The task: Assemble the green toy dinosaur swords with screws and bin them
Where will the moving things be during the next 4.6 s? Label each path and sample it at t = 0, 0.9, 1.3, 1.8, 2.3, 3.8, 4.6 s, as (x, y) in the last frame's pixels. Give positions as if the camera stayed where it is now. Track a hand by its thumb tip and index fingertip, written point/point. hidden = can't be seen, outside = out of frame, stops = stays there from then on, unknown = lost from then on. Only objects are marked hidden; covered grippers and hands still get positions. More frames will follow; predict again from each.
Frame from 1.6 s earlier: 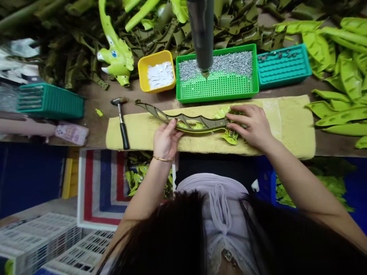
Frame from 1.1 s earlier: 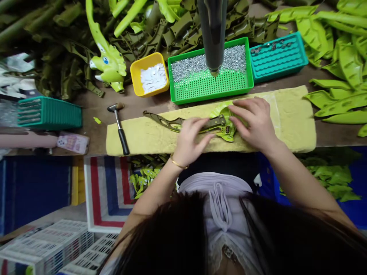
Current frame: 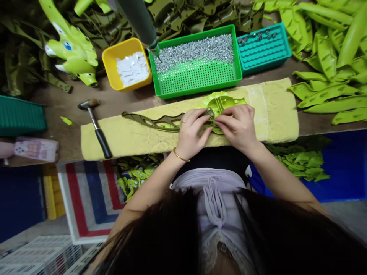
green dinosaur head shell, inner half: (221, 105) (211, 106) (212, 106) (212, 104) (219, 106) stops
left hand: (213, 127)/(211, 119) (212, 129)/(210, 123) (212, 130)/(209, 123) (211, 130)/(211, 124) (216, 129)/(212, 124) (215, 123)/(211, 125) (217, 119)/(212, 123)
right hand: (216, 122)/(214, 121) (212, 122)/(217, 126) (211, 121)/(218, 125) (210, 120)/(216, 123) (218, 123)/(218, 122) (223, 129)/(223, 128) (221, 129)/(221, 127)

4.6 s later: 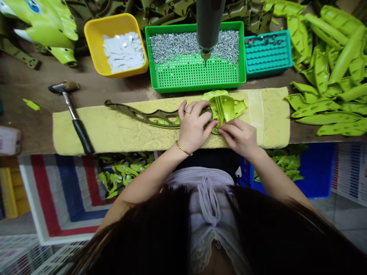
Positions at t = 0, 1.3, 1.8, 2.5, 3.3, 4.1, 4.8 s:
olive openwork plastic blade: (158, 117) (147, 112) (147, 112) (147, 112) (147, 112) (133, 97) (142, 104)
green dinosaur head shell, inner half: (225, 107) (204, 97) (204, 97) (204, 97) hidden hidden hidden
green dinosaur head shell with blue eye: hidden outside (253, 82) (230, 120) (208, 109) (219, 109) (224, 102)
left hand: (217, 120)/(210, 124) (197, 131)/(199, 122) (262, 106)/(250, 86) (164, 143)/(171, 142) (153, 132)/(157, 132) (138, 114)/(130, 105) (173, 117)/(176, 105)
right hand: (220, 131)/(219, 129) outside (229, 165)/(223, 157) (232, 144)/(233, 112) (217, 123)/(211, 97) (249, 93)/(240, 110) (234, 114)/(235, 87)

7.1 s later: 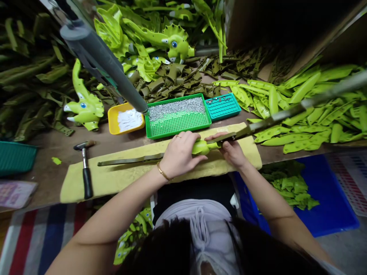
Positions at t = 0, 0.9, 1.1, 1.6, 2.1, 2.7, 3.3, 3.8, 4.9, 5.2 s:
olive openwork plastic blade: (140, 159) (120, 154) (112, 154) (108, 159) (108, 159) (129, 145) (128, 144) (123, 153) (138, 162) (143, 160)
green dinosaur head shell with blue eye: (201, 147) (194, 141) (194, 137) (189, 139) (194, 141) (193, 144) (193, 147) (187, 150) (182, 159) (181, 157)
olive openwork plastic blade with handle: (281, 116) (251, 102) (240, 97) (235, 91) (253, 97) (249, 90) (235, 100) (228, 96) (233, 110) (236, 108)
small olive handle cover: hidden hidden (218, 70) (210, 130) (214, 134) (215, 129) (215, 123) (208, 125) hidden hidden
left hand: (206, 158)/(200, 141) (195, 149)/(197, 136) (197, 146)/(197, 134) (200, 141)/(200, 129) (200, 153)/(202, 130) (213, 142)/(207, 133) (215, 128)/(208, 130) (214, 126)/(207, 127) (215, 136)/(218, 120) (216, 138)/(218, 121)
right hand: (223, 143)/(214, 138) (203, 86)/(202, 74) (222, 76)/(222, 74) (201, 137)/(209, 132) (199, 144)/(203, 131) unknown

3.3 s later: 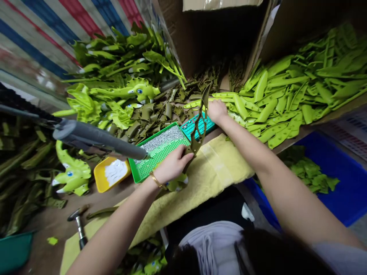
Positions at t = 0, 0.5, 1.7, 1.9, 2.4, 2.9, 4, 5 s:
olive openwork plastic blade: (106, 211) (102, 223) (120, 224) (124, 221) (128, 211) (121, 207) (122, 212) (113, 214)
green dinosaur head shell with blue eye: (178, 181) (172, 187) (170, 197) (169, 196) (160, 185) (162, 190) (164, 200) (164, 198)
olive openwork plastic blade with handle: (201, 122) (192, 122) (203, 132) (203, 130) (205, 129) (201, 142) (199, 147) (205, 140)
small olive handle cover: (192, 149) (185, 154) hidden hidden (193, 160) (186, 165) (184, 168) hidden
green leaf-shaped cover with pegs: hidden (205, 149) (202, 144) (203, 142) (204, 140) (198, 151) (197, 156) hidden
green leaf-shaped cover with screw holes: hidden hidden hidden hidden hidden hidden (278, 105) (195, 168)
left hand: (193, 154)/(188, 157) (190, 154)/(186, 155) (195, 163)/(194, 145) (196, 164)/(194, 145) (196, 164)/(188, 146) (196, 167)/(191, 160) (195, 174)/(192, 164) (197, 170)/(197, 168)
right hand: (209, 108)/(209, 105) (207, 155)/(202, 144) (207, 137)/(197, 137) (207, 138)/(198, 137) (194, 155)/(197, 152) (262, 104)/(257, 102) (277, 107)/(273, 97) (198, 170)/(190, 164)

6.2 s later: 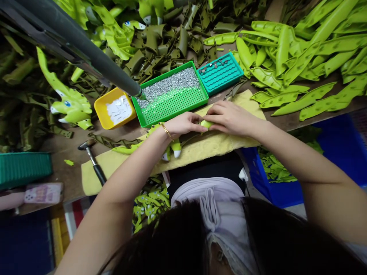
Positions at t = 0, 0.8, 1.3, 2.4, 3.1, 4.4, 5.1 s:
olive openwork plastic blade: (119, 144) (113, 141) (117, 140) (96, 144) (77, 141) (85, 145) (85, 145)
green dinosaur head shell with blue eye: (170, 145) (163, 146) (170, 146) (142, 146) (132, 143) (136, 145) (136, 145)
olive openwork plastic blade with handle: (231, 95) (221, 95) (225, 90) (196, 124) (189, 119) stops
small olive handle cover: hidden (189, 123) hidden hidden (170, 134) (174, 135) (174, 135)
green leaf-shaped cover with screw holes: (206, 125) (205, 119) (210, 117) (192, 133) (182, 127) (185, 129) (185, 129)
grey electric screwdriver: (80, 46) (80, 46) (80, 46) hidden (164, 32) (181, 57) (151, 40)
left hand: (211, 131)/(209, 126) (204, 133)/(197, 124) (219, 121)/(206, 118) (183, 143)/(184, 132) (174, 139)/(174, 130) (178, 140)/(174, 133) (168, 141)/(167, 136)
right hand: (210, 128)/(202, 120) (215, 107)/(219, 119) (224, 97)/(227, 116) unknown

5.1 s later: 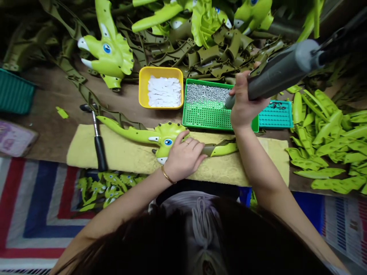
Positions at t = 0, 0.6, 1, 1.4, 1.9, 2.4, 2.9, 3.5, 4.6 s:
olive openwork plastic blade: (109, 112) (109, 112) (109, 112) (109, 112) (109, 112) (109, 112) (109, 112) (114, 113) (127, 118)
green dinosaur head shell with blue eye: (169, 141) (169, 141) (169, 141) (169, 141) (169, 141) (169, 141) (169, 141) (177, 141) (190, 143)
small olive handle cover: (209, 150) (209, 150) (209, 150) (209, 150) (209, 150) (209, 150) (209, 150) (206, 151) (216, 152)
grey electric screwdriver: (275, 75) (278, 179) (291, 108) (280, 75) (279, 78) (301, 142) (294, 93) (281, 74) (274, 67)
left hand: (205, 154)/(204, 147) (207, 153)/(205, 148) (207, 154)/(205, 147) (207, 153)/(205, 147) (208, 155)/(206, 148) (209, 154)/(205, 148) (206, 154)/(205, 147) (174, 152)/(164, 149) (184, 155)/(174, 151)
right hand: (245, 73)/(247, 73) (233, 168)/(251, 147) (258, 103)/(270, 88) (248, 73)/(258, 60) (248, 78)/(253, 67) (247, 144)/(263, 120) (254, 95)/(267, 71) (257, 72)/(270, 54) (245, 65)/(257, 57)

